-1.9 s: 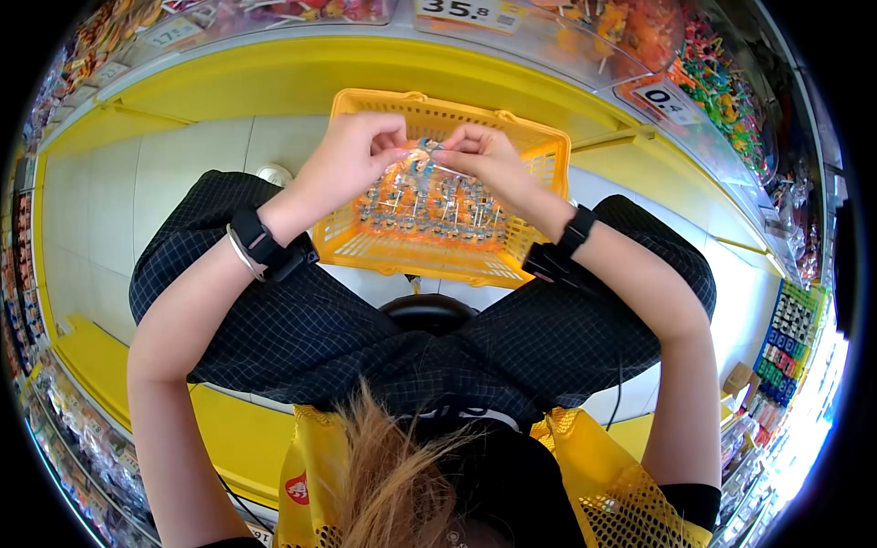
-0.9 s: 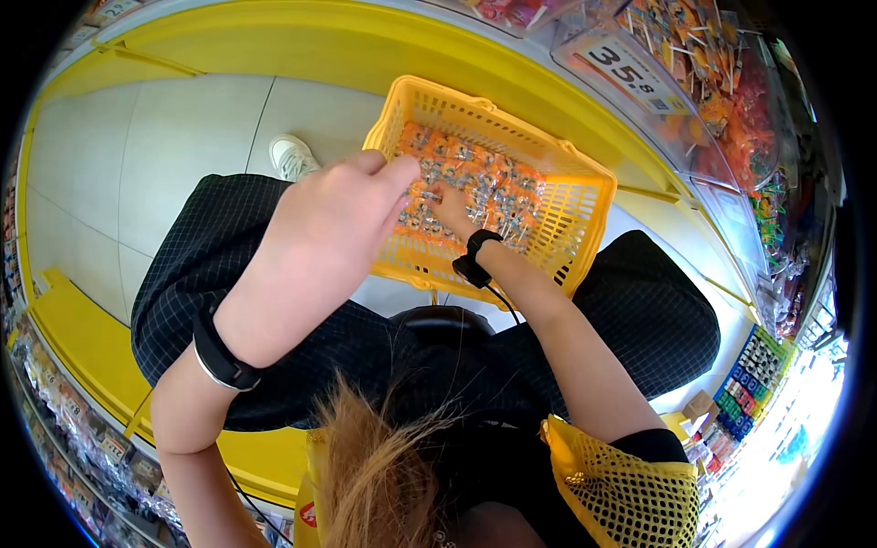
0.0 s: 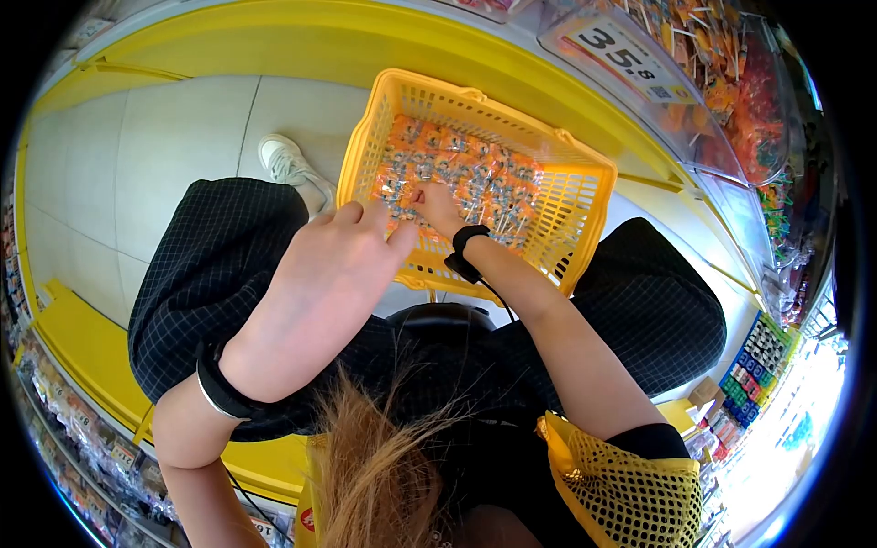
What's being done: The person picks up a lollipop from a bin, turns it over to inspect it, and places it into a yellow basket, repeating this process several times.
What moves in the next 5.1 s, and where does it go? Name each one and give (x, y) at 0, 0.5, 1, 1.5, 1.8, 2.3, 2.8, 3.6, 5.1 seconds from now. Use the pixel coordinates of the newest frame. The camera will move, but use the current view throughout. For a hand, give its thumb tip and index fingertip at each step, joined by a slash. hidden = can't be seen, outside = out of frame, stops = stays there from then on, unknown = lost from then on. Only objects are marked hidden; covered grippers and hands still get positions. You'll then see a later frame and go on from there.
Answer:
orange-wrapped lollipop: hidden hidden hidden (675, 82) (688, 92) (775, 154) (747, 242) (704, 197) (710, 183)
left hand: (361, 256)/(389, 233) (528, 199)/(559, 182) (732, 74)/(743, 67) (715, 99)/(708, 93) (711, 103)/(708, 92) (726, 162)/(793, 158) (711, 230)/(757, 225) (702, 211)/(699, 175) (716, 200)/(702, 168)
right hand: (414, 196)/(415, 198) (448, 158)/(448, 152) (799, 129)/(783, 136) (671, 88)/(685, 71) (693, 76)/(708, 80) (795, 148)/(805, 151) (779, 247)/(770, 221) (716, 222)/(709, 193) (722, 202)/(715, 177)

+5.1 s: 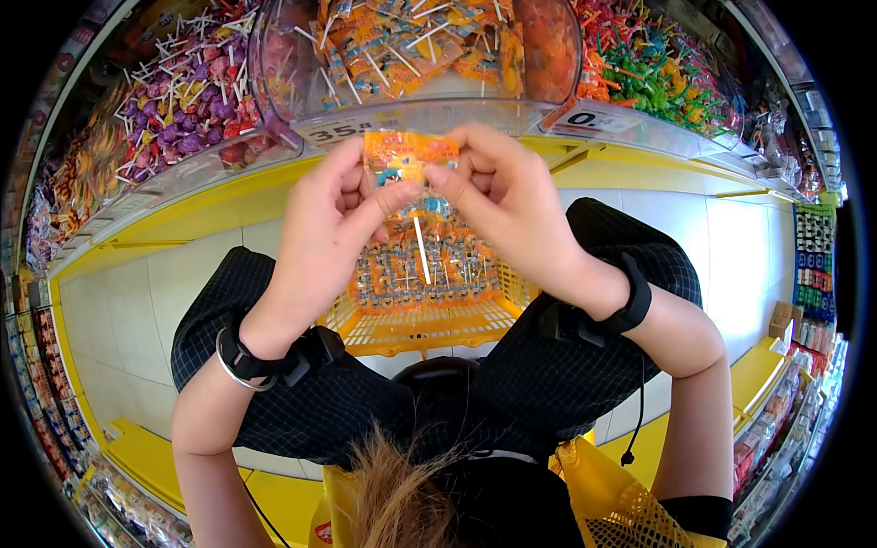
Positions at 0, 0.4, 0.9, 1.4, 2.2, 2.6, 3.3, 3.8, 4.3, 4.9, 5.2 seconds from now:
orange-wrapped lollipop: (410, 170) (404, 168) (406, 163) (408, 181) (389, 168) (386, 169) (384, 139) (385, 153) (383, 190) (375, 208) (368, 210)
left hand: (413, 181)/(401, 165) (405, 175)/(397, 158) (405, 189)/(404, 160) (380, 161)/(398, 143) (346, 140)/(374, 142) (343, 135)/(376, 137) (335, 102)/(357, 100) (398, 143)/(396, 120) (395, 185)/(395, 148) (372, 213)/(374, 181) (362, 222)/(359, 187)
right hand: (429, 174)/(434, 154) (418, 193)/(407, 186) (423, 189)/(405, 175) (442, 186)/(402, 182) (426, 200)/(423, 237) (419, 202)/(421, 240) (426, 190)/(430, 231) (426, 198)/(402, 222) (414, 197)/(412, 196) (395, 210)/(411, 204) (385, 219)/(380, 215)

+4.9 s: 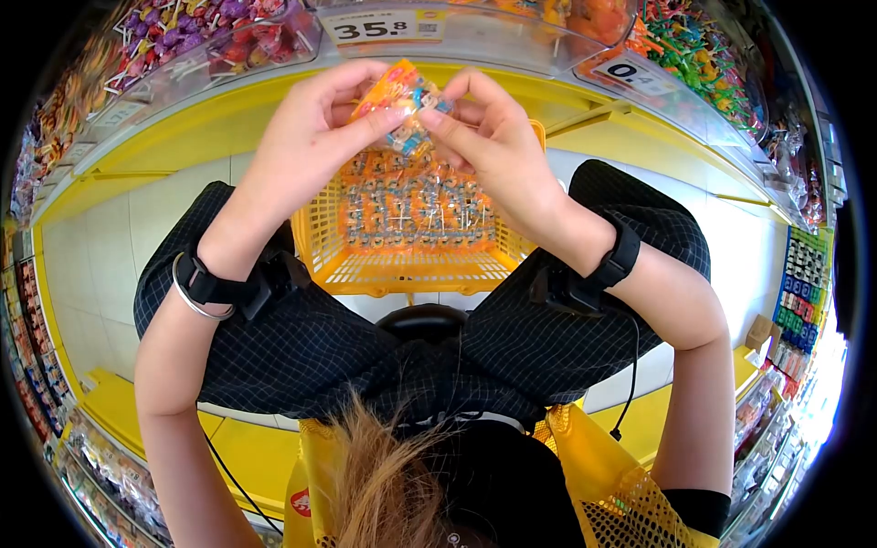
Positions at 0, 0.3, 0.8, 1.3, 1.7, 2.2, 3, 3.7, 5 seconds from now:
orange-wrapped lollipop: (403, 107) (391, 111) (379, 148) (393, 199) (408, 215) (404, 217) (397, 217) hidden hidden
left hand: (399, 110)/(404, 80) (384, 122)/(384, 87) (354, 151)/(360, 124) (294, 206)/(304, 180) (268, 201)/(278, 177) (276, 202)/(288, 178) (280, 206)/(287, 186) (285, 206)/(296, 188) (352, 17)/outside
right hand: (427, 110)/(444, 108) (413, 121)/(403, 122) (387, 151)/(383, 147) (409, 197)/(406, 181) (406, 218)/(411, 202) (404, 216)/(414, 195) (402, 218)/(397, 197) (385, 222)/(387, 219) outside

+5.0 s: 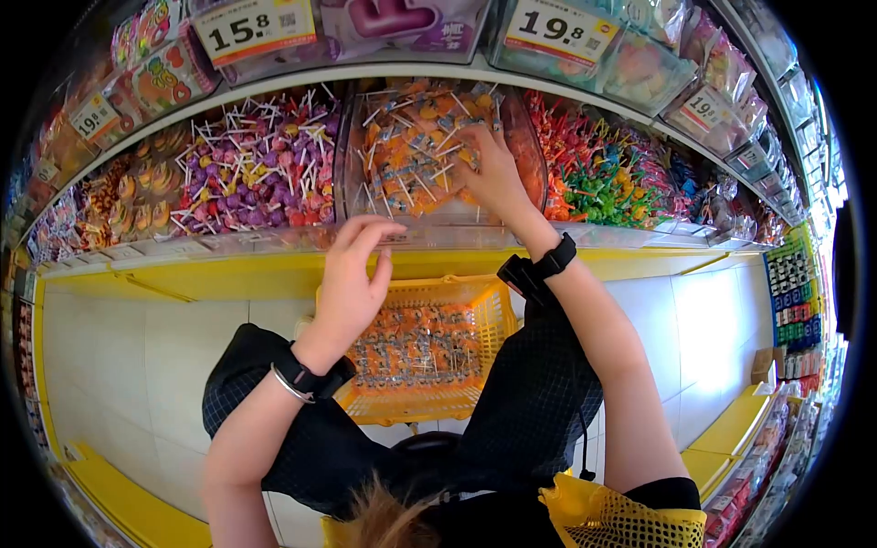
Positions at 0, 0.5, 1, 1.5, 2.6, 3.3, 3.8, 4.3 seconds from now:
orange-wrapped lollipop: hidden hidden (412, 151) (383, 182) (445, 209) (456, 282) (444, 289) (442, 293)
left hand: (384, 250)/(401, 230) (402, 248)/(407, 220) (400, 229)/(407, 222) (405, 232)/(406, 223) (434, 224)/(445, 222) (427, 289)/(427, 271) (420, 295)/(416, 282) (417, 280)/(414, 275)
right hand: (456, 161)/(463, 131) (404, 131)/(416, 95) (421, 177)/(418, 126) (435, 199)/(421, 177) (465, 184)/(438, 174) (468, 268)/(464, 257) (456, 274)/(450, 254) (441, 283)/(427, 266)

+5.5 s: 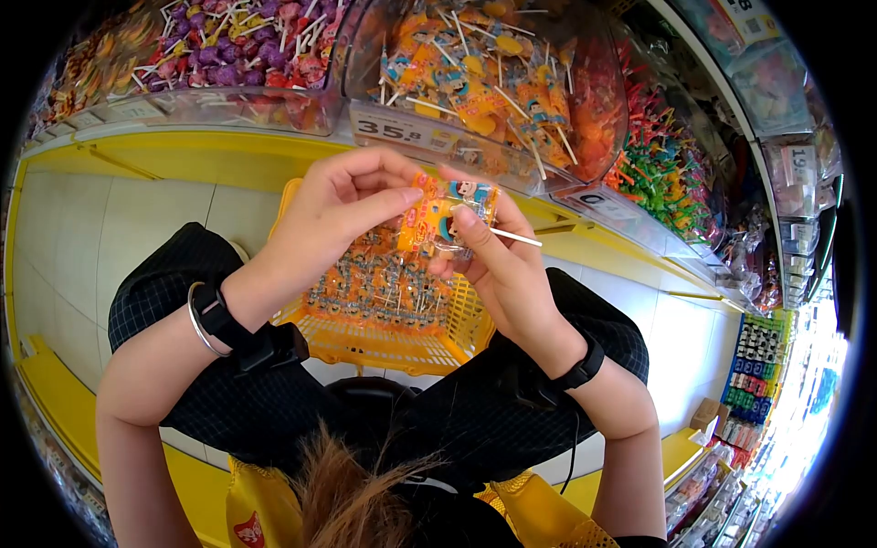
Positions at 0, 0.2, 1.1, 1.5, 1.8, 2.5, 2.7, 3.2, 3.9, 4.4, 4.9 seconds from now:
orange-wrapped lollipop: (445, 218) (444, 224) (448, 217) (439, 224) (430, 225) (434, 215) (429, 203) (409, 194) (405, 203) (387, 264) (410, 276)
left hand: (410, 190)/(417, 181) (412, 189)/(418, 184) (412, 203)/(428, 181) (404, 200)/(414, 192) (402, 191)/(401, 192) (404, 219)/(417, 203) (395, 206)/(404, 190) (383, 196)/(384, 188) (380, 199)/(379, 192) (374, 252)/(362, 250) (332, 225)/(330, 229)
right hand: (463, 205)/(440, 171) (458, 211)/(436, 179) (463, 208)/(442, 173) (454, 212)/(432, 181) (442, 213)/(423, 179) (449, 201)/(431, 168) (457, 198)/(427, 179) (464, 190)/(416, 196) (451, 201)/(441, 199) (400, 257)/(401, 248) (405, 287)/(407, 275)

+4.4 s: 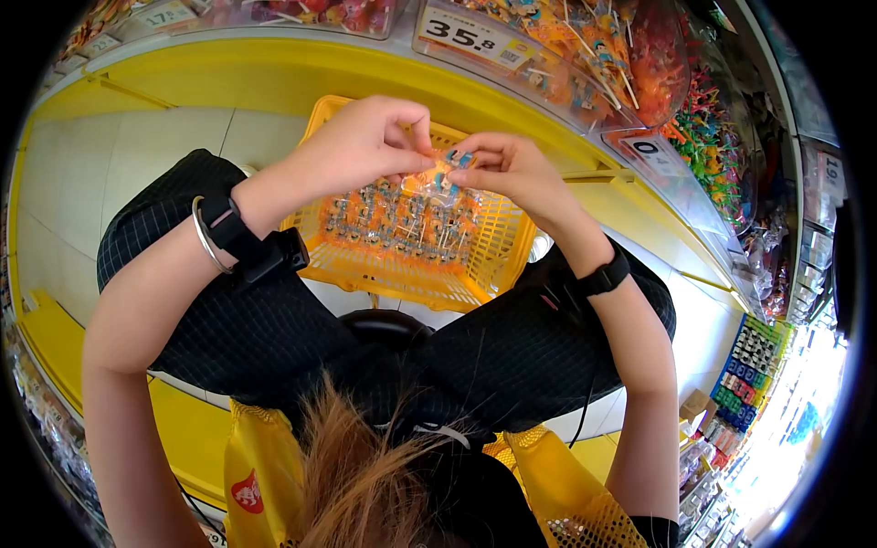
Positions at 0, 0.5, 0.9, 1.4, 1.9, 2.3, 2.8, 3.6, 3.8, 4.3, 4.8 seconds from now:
orange-wrapped lollipop: (441, 174) (440, 207) (417, 221) (404, 225) hidden hidden hidden hidden hidden hidden hidden
orange-wrapped lollipop: hidden hidden hidden hidden hidden hidden (615, 68) (516, 101) (491, 122) (486, 147) (503, 139)
left hand: (431, 157)/(417, 154) (380, 129)/(376, 134) (373, 127)/(374, 128) (377, 134)/(379, 129) (407, 119)/(411, 117) (430, 113)/(434, 109) (442, 139)/(451, 138) (491, 70)/(492, 68) (472, 87)/(471, 81) (482, 103)/(487, 98) (488, 124)/(489, 110)
right hand: (456, 168)/(456, 160) (434, 218)/(436, 206) (410, 225)/(419, 216) (405, 229)/(414, 226) (409, 192)/(410, 187) (551, 93)/(571, 88) (632, 96)/(636, 79) (588, 115)/(567, 119) (527, 146)/(532, 140) (510, 157)/(512, 158) (524, 155)/(523, 153)

